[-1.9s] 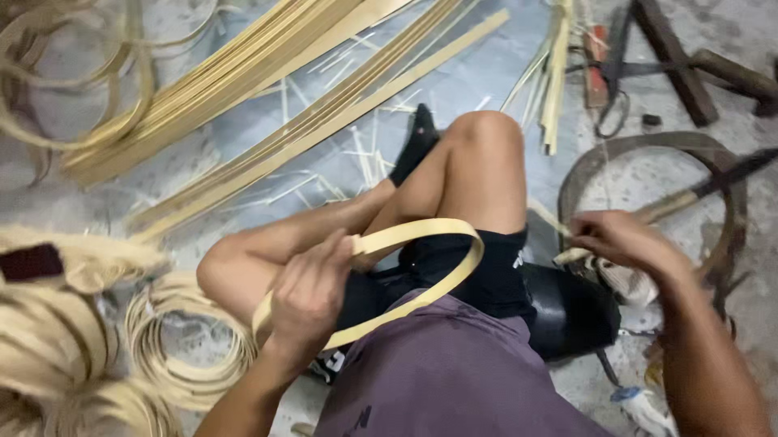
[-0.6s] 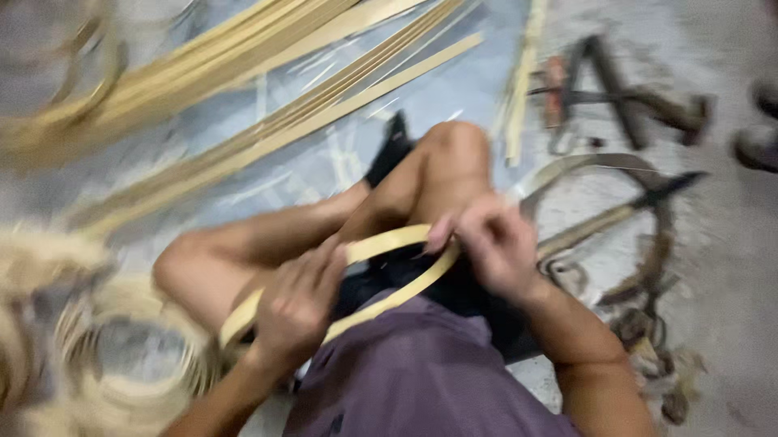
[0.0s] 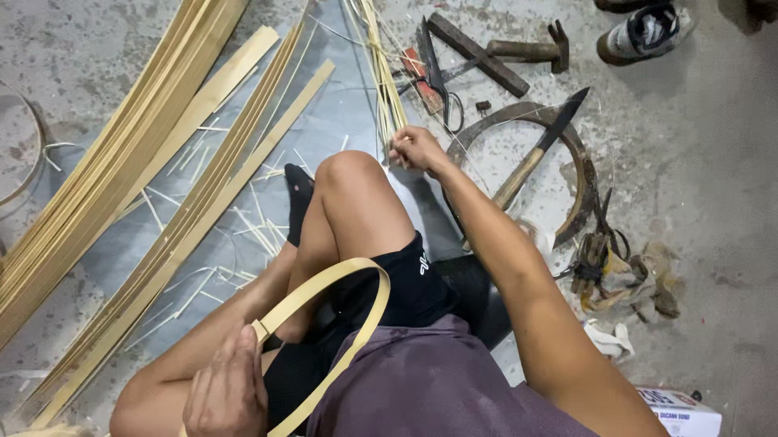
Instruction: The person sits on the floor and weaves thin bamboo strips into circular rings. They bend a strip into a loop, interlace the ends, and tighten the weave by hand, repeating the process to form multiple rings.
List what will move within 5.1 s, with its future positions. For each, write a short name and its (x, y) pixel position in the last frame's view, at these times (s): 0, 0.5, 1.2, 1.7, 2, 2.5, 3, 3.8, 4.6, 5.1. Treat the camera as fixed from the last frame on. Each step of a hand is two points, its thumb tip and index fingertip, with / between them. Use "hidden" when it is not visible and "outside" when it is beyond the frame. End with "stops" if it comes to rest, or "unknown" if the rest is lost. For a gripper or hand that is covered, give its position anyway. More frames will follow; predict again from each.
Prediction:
bamboo ring: (298, 352) (274, 360) (271, 379) (280, 364) (288, 364) (274, 365) (301, 351) (276, 369) (286, 357) (294, 345)
thin bamboo binding strip: (391, 143) (326, 300) (401, 307) (265, 307) (333, 431) (271, 351) (174, 275) (274, 329) (297, 361) (222, 292)
left hand: (255, 337)/(242, 329) (263, 359)/(256, 324) (274, 363)/(266, 336) (262, 361)/(266, 332) (270, 361)/(266, 332) (256, 346)/(267, 338) (270, 358)/(259, 329) (246, 354)/(253, 331) (255, 341)/(274, 323) (266, 350)/(249, 315)
right hand: (392, 144)/(390, 146) (357, 303)/(353, 302) (278, 317)/(278, 312) (316, 348)/(285, 349) (300, 368)/(269, 366) (283, 329)/(266, 326) (241, 314)/(249, 303) (255, 320)/(246, 316) (303, 334)/(272, 340) (255, 290)/(262, 288)

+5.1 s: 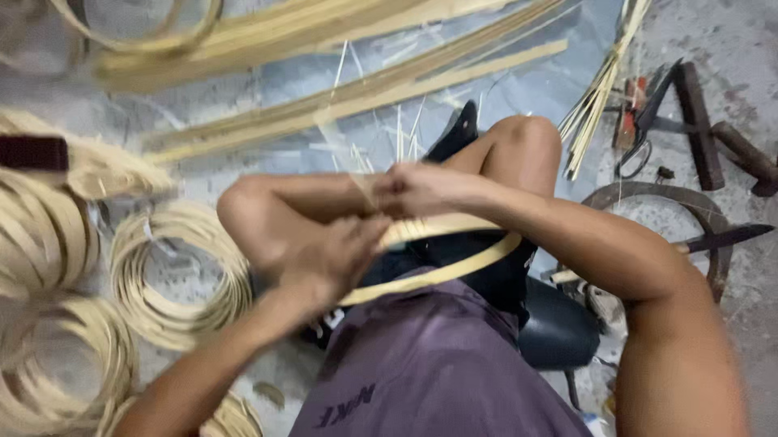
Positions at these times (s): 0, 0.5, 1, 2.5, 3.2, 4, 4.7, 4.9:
bamboo ring: (407, 259) (378, 203) (328, 118) (343, 162) (376, 132) (375, 157) (382, 104) (421, 139)
thin bamboo binding strip: (359, 182) (339, 199) (334, 178) (365, 138) (402, 159) hidden hidden hidden
left hand: (383, 247)/(390, 211) (310, 150)/(323, 141) (316, 182)/(319, 169) (360, 219)/(364, 210) (353, 152)/(372, 144) (286, 88)/(290, 91) (279, 122)/(279, 96) (301, 131)/(289, 92)
right hand: (383, 199)/(387, 201) (366, 239)/(350, 220) (357, 194)/(359, 205) (406, 121)/(403, 121) (432, 180)/(429, 153) (503, 87)/(496, 46) (473, 89)/(511, 40) (418, 29)/outside

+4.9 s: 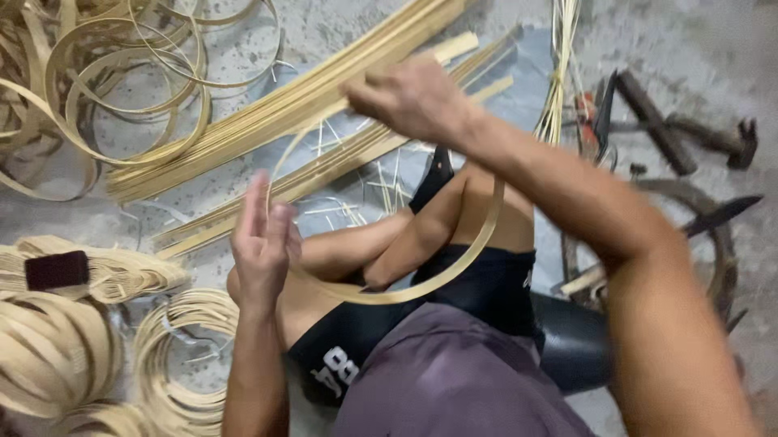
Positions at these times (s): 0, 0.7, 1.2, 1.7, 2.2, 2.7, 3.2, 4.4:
bamboo ring: (384, 198) (342, 151) (84, 99) hidden hidden hidden hidden hidden
flat bamboo strip for a ring: (340, 168) (340, 168) (340, 168) (340, 168) (340, 168) (340, 168) (340, 168) (442, 203)
thin bamboo binding strip: hidden hidden hidden hidden (468, 181) (446, 163) (438, 268) (609, 111)
left hand: (277, 210)/(263, 179) (269, 219)/(255, 191) (128, 156)/(121, 139) (293, 223)/(297, 222) (301, 224)/(308, 226) (409, 204)/(416, 201) (409, 253)/(412, 262) (330, 260)/(327, 246)
right hand: (362, 115)/(369, 80) (424, 98)/(418, 76) (480, 127)/(467, 115) (544, 166)/(533, 162) (465, 182)/(461, 184) (430, 178)/(426, 176) (461, 272)/(465, 265) (571, 175)/(563, 164)

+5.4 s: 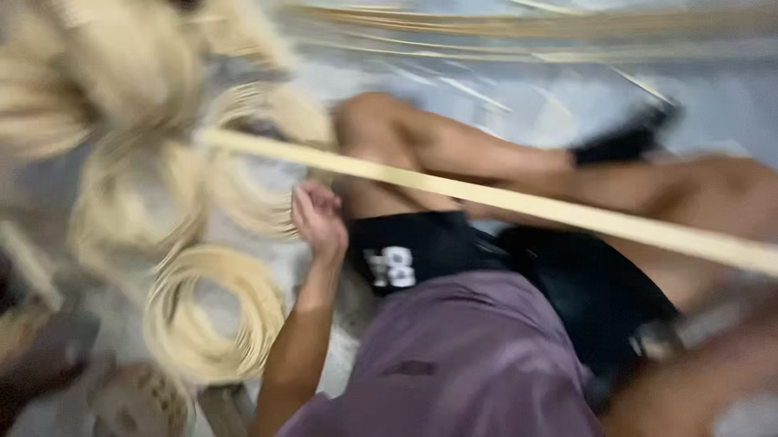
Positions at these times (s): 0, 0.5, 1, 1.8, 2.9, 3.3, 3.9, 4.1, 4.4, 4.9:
flat bamboo strip for a ring: (542, 201) (503, 209) (587, 275) (627, 283) (632, 288) (664, 298) (638, 285) (656, 296) (667, 305) (642, 298)
thin bamboo binding strip: hidden hidden hidden outside outside outside outside outside (742, 429) outside
left hand: (293, 195)/(311, 188) (228, 114)/(229, 96) (517, 98)/(524, 95) (605, 261)/(621, 239) (596, 241)/(636, 232) (616, 239)/(656, 218) (596, 254)/(643, 238) (602, 278)/(659, 255) (617, 283)/(667, 262) (602, 286)/(644, 266)

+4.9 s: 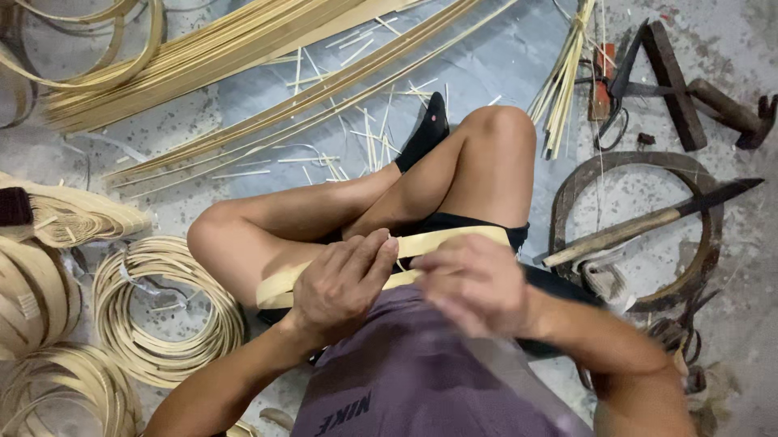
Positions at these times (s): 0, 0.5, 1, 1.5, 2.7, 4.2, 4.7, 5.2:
flat bamboo strip for a ring: (383, 267) (373, 275) (383, 267) (376, 262) (390, 256) (384, 257) (385, 257) (380, 245)
thin bamboo binding strip: (407, 265) (395, 221) (415, 295) (383, 233) (340, 174) (326, 166) (336, 321) (315, 228)
left hand: (380, 268)/(390, 238) (376, 274)/(390, 243) (364, 273)/(380, 239) (379, 253)/(384, 239) (379, 254)/(376, 224) (372, 253)/(367, 220) (368, 239)/(366, 220) (281, 168)/(297, 175)
right hand: (431, 270)/(422, 261) (426, 238)/(420, 232) (419, 317)/(406, 301) (390, 211)/(392, 206) (357, 200)/(361, 202) (355, 202)/(368, 191) (359, 280)/(333, 264) (354, 217)/(342, 202)

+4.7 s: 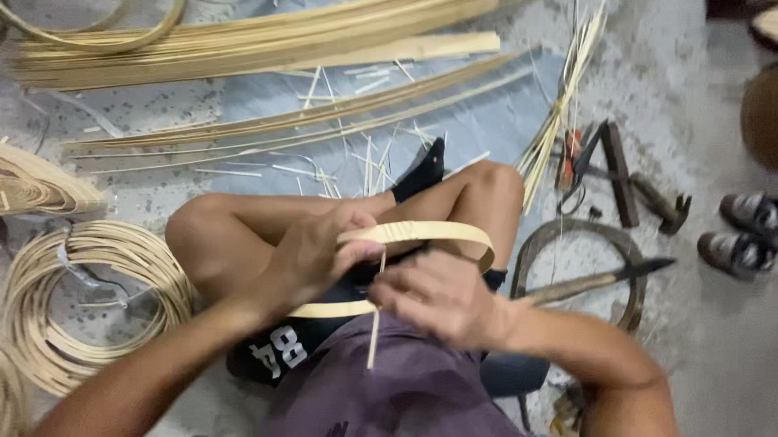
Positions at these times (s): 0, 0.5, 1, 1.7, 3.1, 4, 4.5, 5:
flat bamboo strip for a ring: (383, 269) (375, 260) (291, 141) (293, 166) (305, 200) (382, 151) (344, 182) (328, 171)
thin bamboo binding strip: (377, 310) (337, 224) (313, 185) (311, 211) (326, 212) hidden hidden hidden
left hand: (371, 251)/(368, 233) (297, 169)/(307, 179) (299, 192)/(295, 170) (302, 216)/(300, 209) (325, 246)/(330, 244) (346, 188)/(364, 197) (244, 147)/(280, 136) (263, 58)/(251, 69)
right hand: (378, 282)/(358, 263) (361, 228)/(353, 211) (332, 192)/(327, 182) (332, 212)/(332, 193) (347, 197)/(343, 169) (361, 226)/(360, 222) (444, 137)/(458, 87) (421, 161)/(414, 131)

